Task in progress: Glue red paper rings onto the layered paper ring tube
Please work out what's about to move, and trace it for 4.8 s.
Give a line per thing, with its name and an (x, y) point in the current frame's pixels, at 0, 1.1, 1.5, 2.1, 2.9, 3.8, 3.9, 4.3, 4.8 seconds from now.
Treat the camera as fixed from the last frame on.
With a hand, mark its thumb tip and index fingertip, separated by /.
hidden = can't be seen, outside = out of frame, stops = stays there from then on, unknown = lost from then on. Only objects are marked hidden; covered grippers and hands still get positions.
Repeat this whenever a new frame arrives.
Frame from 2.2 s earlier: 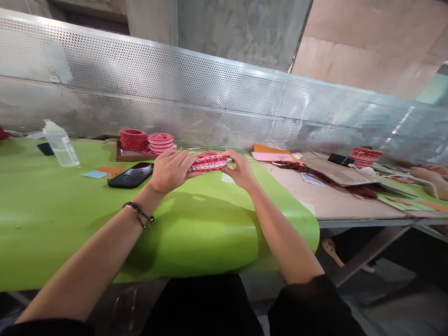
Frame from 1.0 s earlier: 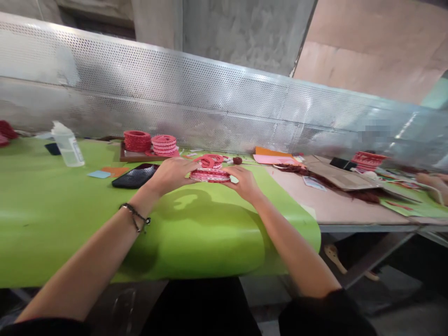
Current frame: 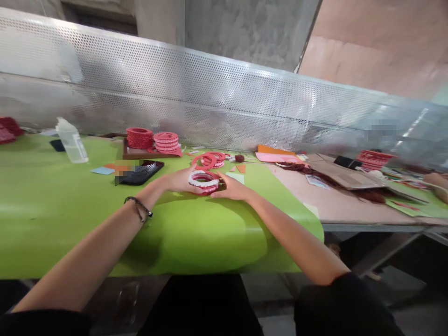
flat red paper ring: (204, 162) (204, 162) (204, 162) (204, 162) (219, 145) (206, 171) (206, 171) (205, 170) (210, 169)
left hand: (207, 194)/(215, 177) (209, 187)/(214, 178) (208, 188)/(211, 181) (206, 193)/(209, 163) (205, 189)/(196, 149) (207, 191)/(203, 150) (207, 191)/(204, 151) (206, 191)/(201, 151) (208, 192)/(202, 146)
right hand: (206, 198)/(206, 173) (204, 198)/(205, 173) (205, 199)/(204, 173) (205, 198)/(206, 171) (218, 159)/(215, 158) (213, 187)/(208, 183) (213, 187)/(208, 183) (212, 184)/(207, 180) (222, 162)/(226, 170)

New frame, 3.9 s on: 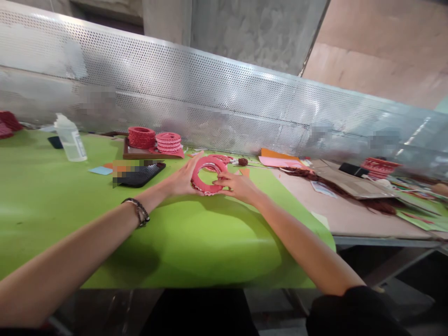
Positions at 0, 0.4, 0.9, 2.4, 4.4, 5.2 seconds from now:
flat red paper ring: (209, 175) (209, 174) (214, 174) (211, 178) (196, 162) hidden
clear plastic glue bottle: (71, 139) (71, 139) (71, 139) (71, 139) (77, 132) (211, 143)
left hand: (210, 196)/(208, 154) (209, 196)/(205, 153) (211, 197)/(205, 149) (213, 197)/(211, 161) (98, 125)/(89, 127) (211, 159)/(214, 154)
right hand: (216, 191)/(211, 187) (215, 189)/(210, 185) (226, 166)/(231, 175) (222, 172)/(224, 173) (237, 168)/(236, 169) (206, 162)/(212, 148)

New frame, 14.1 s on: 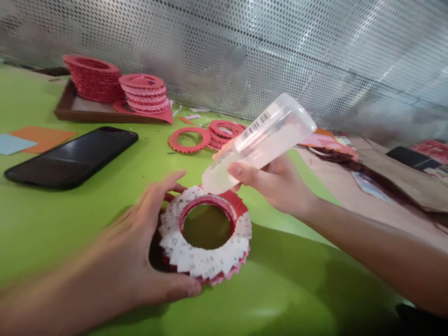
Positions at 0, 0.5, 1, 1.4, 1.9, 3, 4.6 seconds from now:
clear plastic glue bottle: (260, 143) (272, 146) (297, 156) (317, 169) (350, 159) (272, 154) (344, 161)
left hand: (189, 261)/(179, 176) (189, 258)/(180, 177) (187, 253)/(180, 178) (186, 253)/(180, 175) (166, 228)/(167, 153) (178, 264)/(177, 165) unknown
right hand: (221, 168)/(223, 169) (232, 166)/(240, 177) (246, 177)/(253, 181) (265, 189)/(275, 199) (300, 167)/(288, 177) (230, 172)/(236, 177) (293, 176)/(286, 185)

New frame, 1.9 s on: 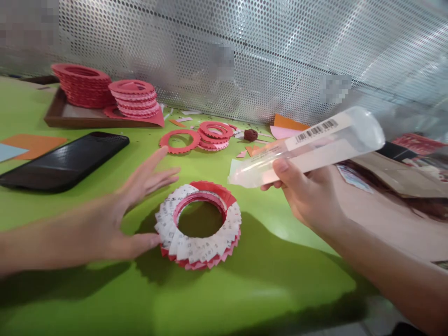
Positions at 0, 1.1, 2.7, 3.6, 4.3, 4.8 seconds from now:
clear plastic glue bottle: (309, 148) (246, 148) (302, 150) (243, 150) (288, 161) (318, 151)
left hand: (157, 224)/(156, 154) (169, 256)/(167, 165) unknown
right hand: (268, 158)/(265, 168) (208, 164)/(220, 172) (262, 165)/(262, 176) (207, 169)/(221, 175) (244, 176)/(252, 187) (277, 155)/(271, 163)

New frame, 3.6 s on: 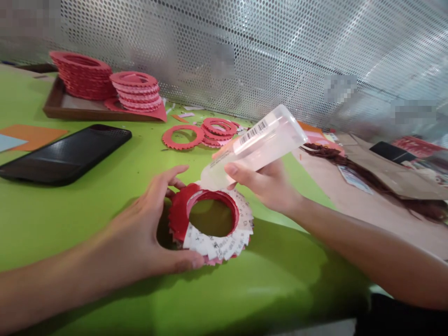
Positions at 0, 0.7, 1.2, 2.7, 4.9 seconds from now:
clear plastic glue bottle: (255, 147) (302, 159) (334, 150) (372, 187) (343, 204)
left hand: (193, 250)/(183, 168) (194, 247)/(183, 173) (174, 244)/(175, 159) (193, 256)/(190, 184) (180, 243)/(190, 172)
right hand: (220, 165)/(229, 172) (257, 174)/(262, 185) (292, 153)/(281, 162) (295, 198)/(309, 223) (298, 240)/(284, 211)

